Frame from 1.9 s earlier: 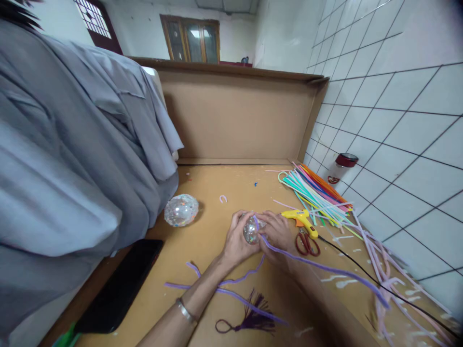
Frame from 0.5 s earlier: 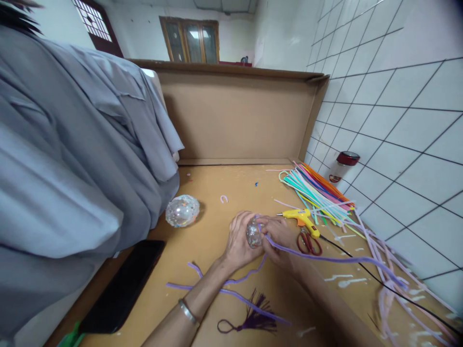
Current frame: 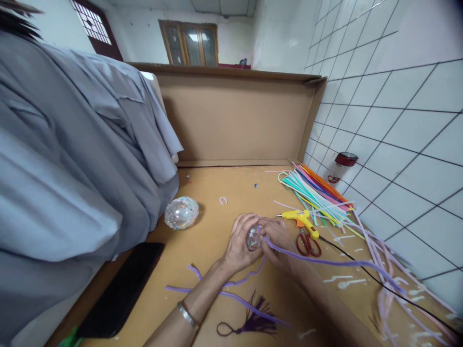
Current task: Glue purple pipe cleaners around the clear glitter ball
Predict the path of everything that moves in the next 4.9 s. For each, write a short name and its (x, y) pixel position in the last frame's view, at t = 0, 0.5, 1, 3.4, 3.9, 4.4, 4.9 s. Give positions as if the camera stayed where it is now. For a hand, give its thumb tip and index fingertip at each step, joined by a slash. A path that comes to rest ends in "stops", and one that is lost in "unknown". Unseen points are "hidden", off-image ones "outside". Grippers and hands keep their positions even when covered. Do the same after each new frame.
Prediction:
clear glitter ball: (253, 238) (254, 235) (253, 234) (253, 226) stops
long purple pipe cleaner: (329, 263) (329, 263) (327, 262) (306, 205) (299, 198) (289, 190) (283, 188)
left hand: (261, 242)/(258, 221) (261, 242)/(256, 218) (264, 243)/(259, 221) (261, 238)/(250, 212) stops

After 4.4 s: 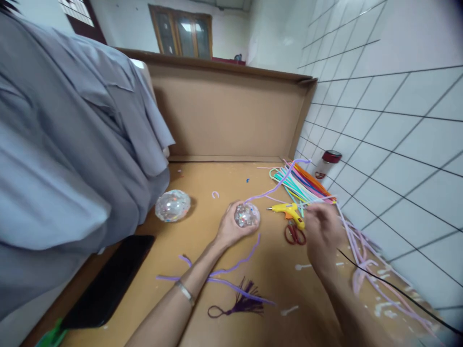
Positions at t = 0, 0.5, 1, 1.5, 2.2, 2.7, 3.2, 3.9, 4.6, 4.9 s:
long purple pipe cleaner: (279, 184) (274, 182) (275, 180) (271, 175) (282, 183) (281, 181) (281, 180) (285, 187) (285, 183) (284, 183)
yellow hot glue gun: (291, 211) (288, 210) (279, 199) (267, 191) stops
right hand: (301, 206)/(297, 203) (287, 213)/(295, 216) (278, 208)/(284, 204) (269, 200)/(275, 196) (272, 197)/(277, 192) stops

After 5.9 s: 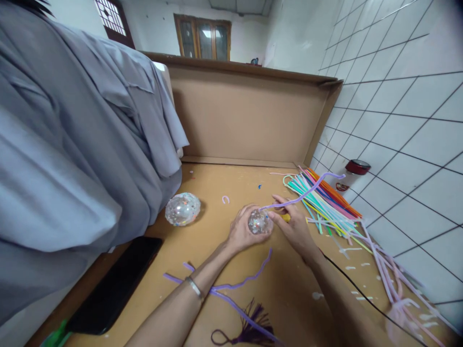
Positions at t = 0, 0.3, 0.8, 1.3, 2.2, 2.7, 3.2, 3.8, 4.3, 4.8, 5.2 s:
long purple pipe cleaner: (302, 197) (301, 199) (291, 229) (294, 244) (247, 166) (262, 168) (265, 165) (268, 167) (263, 166) (261, 162) (291, 175)
left hand: (268, 233)/(261, 210) (267, 234)/(261, 210) (268, 233)/(262, 209) (269, 236)/(262, 210) (269, 228)/(256, 206) (268, 225)/(259, 208) (267, 223)/(258, 208) (267, 225)/(259, 207) (266, 224)/(258, 207) (269, 230)/(258, 205) (271, 239)/(261, 206)
right hand: (270, 211)/(269, 200) (273, 212)/(264, 215) (272, 223)/(263, 222) (274, 231)/(265, 228) (266, 236)/(267, 207) stops

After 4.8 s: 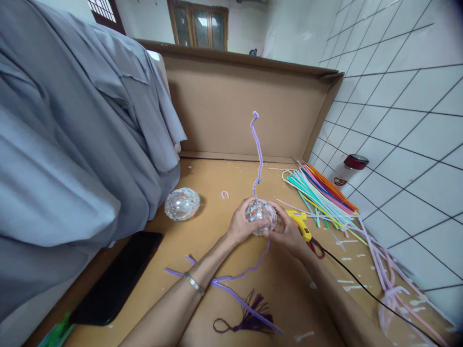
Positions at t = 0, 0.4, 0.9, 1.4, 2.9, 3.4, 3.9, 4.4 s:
long purple pipe cleaner: (260, 156) (291, 169) (284, 163) (279, 159) (256, 171) (274, 158) (283, 161) (282, 161)
left hand: (268, 223)/(257, 200) (270, 232)/(260, 200) (269, 230)/(260, 200) (271, 231)/(261, 200) (259, 207)/(263, 204) (270, 223)/(262, 202) (272, 232)/(261, 202) (271, 230)/(260, 203)

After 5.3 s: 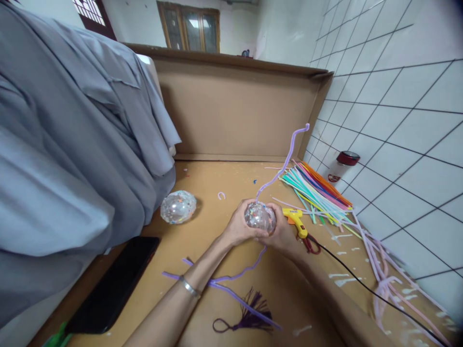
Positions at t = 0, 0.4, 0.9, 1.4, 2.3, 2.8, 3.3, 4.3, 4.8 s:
long purple pipe cleaner: (286, 165) (287, 166) (296, 170) (320, 209) (313, 196) (300, 193) (301, 196) (300, 201) (302, 203)
right hand: (255, 237)/(265, 207) (257, 234)/(267, 208) (253, 237)/(265, 208) (271, 216)/(276, 202) (273, 216)/(270, 218) (269, 218)/(267, 221) (268, 219)/(263, 220) stops

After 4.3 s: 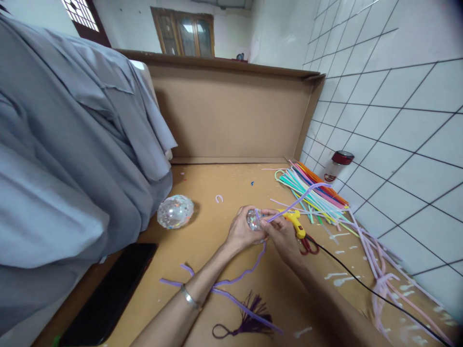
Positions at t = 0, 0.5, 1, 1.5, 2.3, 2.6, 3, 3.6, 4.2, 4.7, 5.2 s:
clear glitter ball: (254, 219) (254, 220) (254, 221) (253, 223) (254, 225) (257, 220) (255, 221) (247, 214) (248, 214) (248, 216) (242, 215)
long purple pipe cleaner: (297, 201) (298, 204) (300, 203) (273, 180) (233, 177) (255, 178) (251, 179) (239, 189) (240, 189) (242, 190) (240, 183)
left hand: (264, 233)/(256, 210) (264, 232)/(256, 209) (263, 231)/(257, 213) (260, 225)/(250, 210) (252, 206)/(250, 209) (266, 231)/(257, 208) (266, 224)/(255, 208) (244, 202)/(249, 203) (242, 199)/(250, 204) (241, 199)/(249, 206) (240, 208)/(246, 204)
right hand: (262, 222)/(259, 222) (262, 222)/(259, 221) (262, 221)/(259, 221) (257, 230)/(259, 206) (249, 236)/(256, 208) (254, 231)/(263, 206) (249, 235)/(262, 203) (246, 230)/(247, 193) (247, 233)/(248, 192) (248, 228)/(247, 193) (245, 233)/(241, 200)

